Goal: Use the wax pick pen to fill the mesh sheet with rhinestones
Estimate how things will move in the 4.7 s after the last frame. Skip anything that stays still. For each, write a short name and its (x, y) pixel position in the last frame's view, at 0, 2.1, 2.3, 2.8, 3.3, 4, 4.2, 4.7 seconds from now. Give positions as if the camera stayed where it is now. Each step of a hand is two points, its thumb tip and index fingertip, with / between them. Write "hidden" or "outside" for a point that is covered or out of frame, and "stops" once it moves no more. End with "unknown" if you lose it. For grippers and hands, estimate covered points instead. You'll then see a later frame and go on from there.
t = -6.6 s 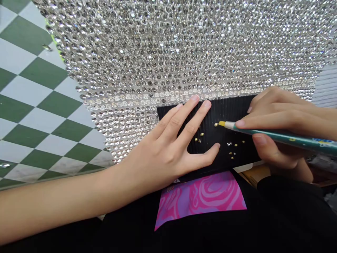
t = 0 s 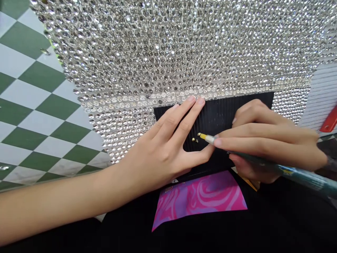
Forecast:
green wax pick pen with yellow tip: (274, 167) hidden hidden (294, 142) (324, 104) (325, 119) (306, 162) (293, 183)
small rhinestone: (199, 134) (237, 115) (237, 115) (239, 115) hidden hidden hidden hidden

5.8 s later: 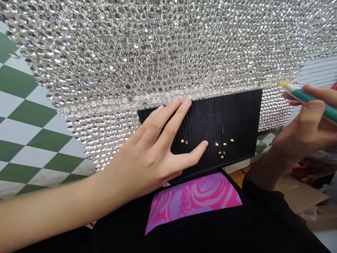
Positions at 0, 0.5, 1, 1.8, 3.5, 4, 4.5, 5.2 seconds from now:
green wax pick pen with yellow tip: (313, 103) (307, 97) (307, 98) (283, 177) (302, 129) (305, 132) (308, 134) (290, 170)
small rhinestone: (217, 143) (217, 143) (217, 143) (217, 143) (259, 113) hidden hidden hidden
right hand: (306, 100)/(308, 89) (298, 89)/(299, 80) (295, 89)/(297, 80) (241, 153)/(234, 139) (281, 140)/(279, 127) unknown

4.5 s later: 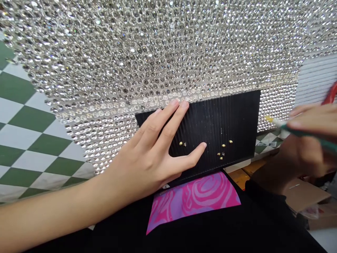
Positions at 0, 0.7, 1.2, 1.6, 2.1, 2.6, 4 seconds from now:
green wax pick pen with yellow tip: (306, 135) (288, 172) (290, 169) (317, 111) (314, 107) (292, 174) (288, 172)
right hand: (300, 133)/(302, 122) (252, 155)/(248, 151) (253, 152)/(248, 148) (300, 99)/(303, 88) (298, 94)/(299, 85) (254, 160)/(247, 159) (253, 155)/(245, 153)

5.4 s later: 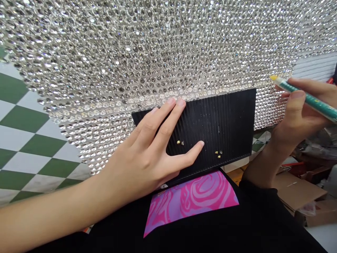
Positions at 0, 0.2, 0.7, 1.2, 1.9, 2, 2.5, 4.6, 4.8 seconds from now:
green wax pick pen with yellow tip: (308, 98) (310, 101) (308, 105) (313, 113) (282, 184) (282, 183) (306, 138) (271, 186) (272, 185)
small rhinestone: (219, 156) (219, 156) (219, 156) (219, 156) (219, 156) (219, 156) (219, 156) (218, 146) (218, 143)
right hand: (290, 95)/(294, 82) (298, 93)/(300, 83) (287, 94)/(294, 82) (303, 113)/(312, 101) (246, 166)/(237, 165) (246, 165)/(237, 164) (315, 131)/(313, 117) (236, 164)/(231, 159) unknown

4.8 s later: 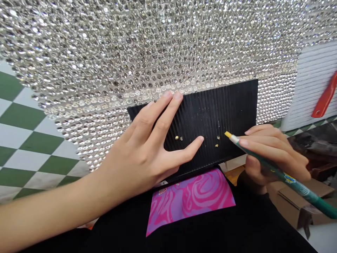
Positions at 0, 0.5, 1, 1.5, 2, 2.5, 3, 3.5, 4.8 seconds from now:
green wax pick pen with yellow tip: (276, 181) (279, 179) (319, 113) (321, 92) (301, 134) (276, 184) (275, 184) hidden (306, 111)

